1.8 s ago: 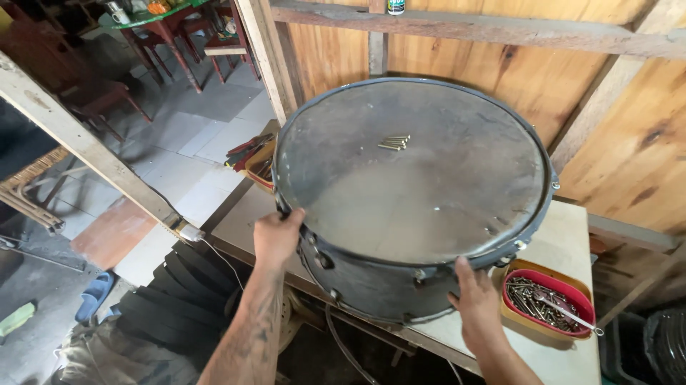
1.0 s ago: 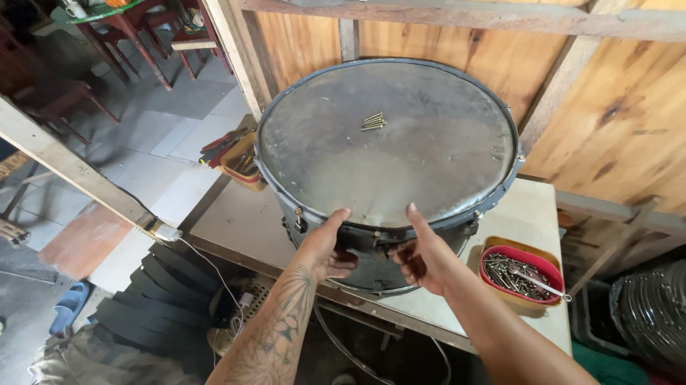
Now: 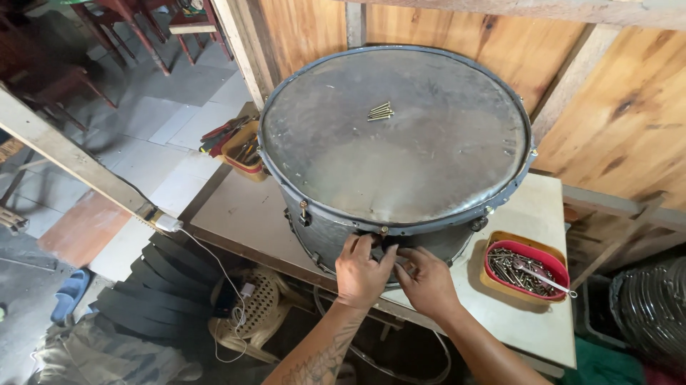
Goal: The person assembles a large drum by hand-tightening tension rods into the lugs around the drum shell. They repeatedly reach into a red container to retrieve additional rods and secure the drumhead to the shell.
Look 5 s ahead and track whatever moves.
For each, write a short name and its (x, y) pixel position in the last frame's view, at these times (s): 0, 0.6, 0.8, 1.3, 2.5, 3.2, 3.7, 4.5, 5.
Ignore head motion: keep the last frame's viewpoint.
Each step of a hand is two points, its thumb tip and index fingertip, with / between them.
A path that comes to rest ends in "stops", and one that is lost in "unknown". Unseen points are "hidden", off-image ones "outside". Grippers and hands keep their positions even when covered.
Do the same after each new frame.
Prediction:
large dark drum: (393, 160) (393, 160) (393, 160) (393, 160) (393, 160) (393, 160) (393, 158) (384, 152) (380, 151)
left hand: (392, 245)/(375, 241) (384, 241)/(376, 249) (386, 242)/(377, 249) (400, 261)/(372, 263) (383, 243)/(374, 251) (370, 253)/(362, 245) (382, 240)/(369, 213) (388, 236)/(370, 209) (364, 224)/(370, 210)
right hand: (398, 265)/(396, 253) (395, 263)/(394, 254) (397, 257)/(398, 252) (401, 259)/(401, 257) (412, 269)/(410, 267) (409, 261)/(406, 252) (394, 253)/(399, 229) (390, 251)/(397, 216) (389, 250)/(402, 217)

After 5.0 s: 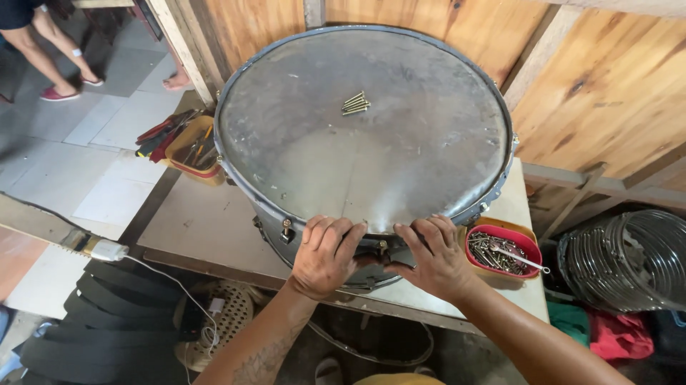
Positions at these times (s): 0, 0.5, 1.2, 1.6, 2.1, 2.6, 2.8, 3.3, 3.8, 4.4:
large dark drum: (364, 152) (365, 150) (366, 151) (366, 152) (370, 153) (380, 154) (381, 155) (372, 156) stops
left hand: (363, 243)/(367, 226) (354, 242)/(367, 224) (356, 240)/(368, 223) (391, 258)/(367, 227) (400, 274)/(355, 233) (353, 215)/(330, 242) (353, 221)/(332, 240) (351, 223)/(342, 244) (349, 224)/(351, 247) (352, 223)/(353, 251)
right hand: (386, 262)/(398, 226) (386, 261)/(399, 227) (385, 262)/(400, 228) (386, 260)/(401, 227) (386, 266)/(401, 228) (384, 263)/(398, 229) (387, 265)/(398, 231) (421, 210)/(396, 259) (397, 223)/(401, 250) (399, 223)/(402, 250)

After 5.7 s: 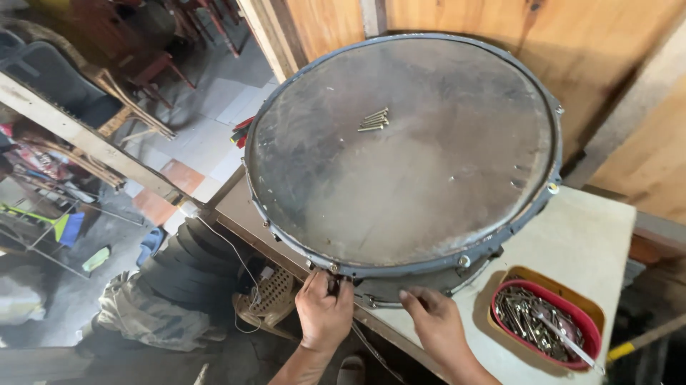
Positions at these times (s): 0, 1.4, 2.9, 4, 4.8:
small silver wrench: (568, 342) (568, 342) (572, 318) (576, 310) (582, 321)
right hand: (403, 292)/(399, 299) (477, 348)/(481, 345) (597, 341)/(587, 331) (564, 358)/(575, 368) (603, 341)/(572, 335)

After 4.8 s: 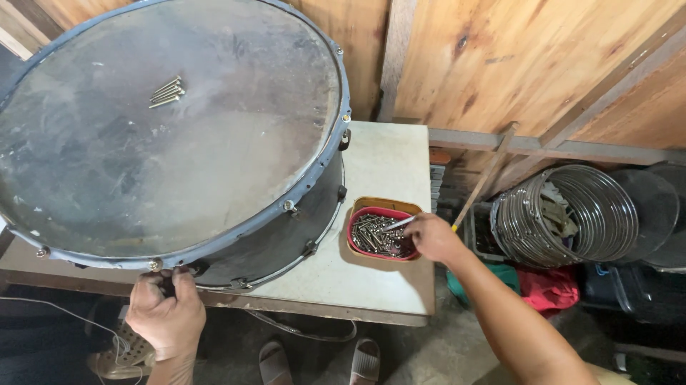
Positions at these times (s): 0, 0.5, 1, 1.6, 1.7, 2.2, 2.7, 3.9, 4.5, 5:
left hand: (175, 273)/(169, 287) (173, 275)/(170, 291) (174, 275)/(169, 288) (172, 278)/(169, 293) (173, 276)/(169, 288) (173, 274)/(171, 285) (174, 275)/(173, 284) (171, 273)/(174, 283) (168, 276)/(154, 304) (171, 276)/(170, 279)
right hand: (421, 233)/(403, 238) (410, 244)/(377, 230) (405, 245)/(374, 237) (395, 242)/(369, 240) (397, 239)/(376, 237) (389, 241)/(383, 245) (382, 239)/(382, 242) (365, 236)/(364, 234) (205, 275)/(225, 284) (201, 275)/(209, 283)

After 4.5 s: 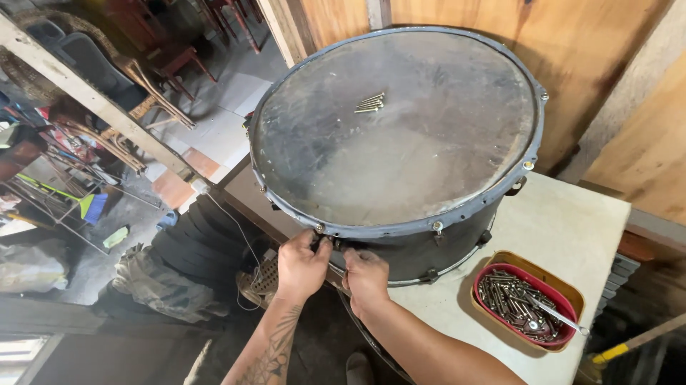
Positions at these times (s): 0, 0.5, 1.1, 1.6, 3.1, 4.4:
left hand: (323, 240)/(308, 256) (324, 241)/(322, 243) (326, 240)/(321, 249) (321, 240)/(319, 256) stops
right hand: (344, 252)/(356, 267) (342, 251)/(345, 260) (413, 292)/(407, 293) (527, 336)/(514, 332) (529, 305)/(518, 296) (511, 294)/(502, 287)

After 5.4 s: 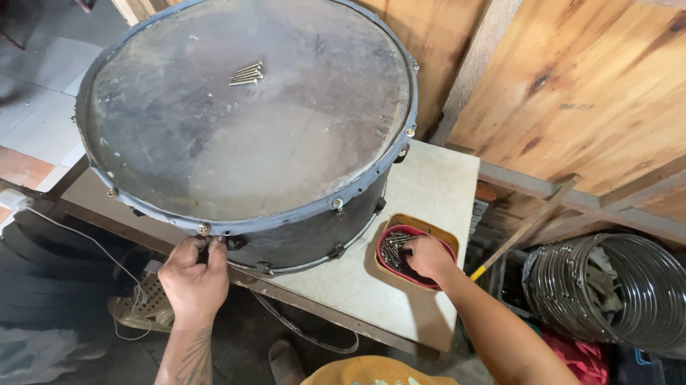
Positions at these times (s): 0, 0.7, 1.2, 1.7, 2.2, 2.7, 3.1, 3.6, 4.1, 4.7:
right hand: (408, 256)/(404, 255) (414, 260)/(408, 254) (416, 253)/(406, 247) (411, 257)/(406, 252) (406, 256)/(408, 260) (403, 253)/(409, 258) (398, 253)/(406, 266) (351, 270)/(351, 264) (238, 246)/(254, 258) (255, 263)/(261, 268)

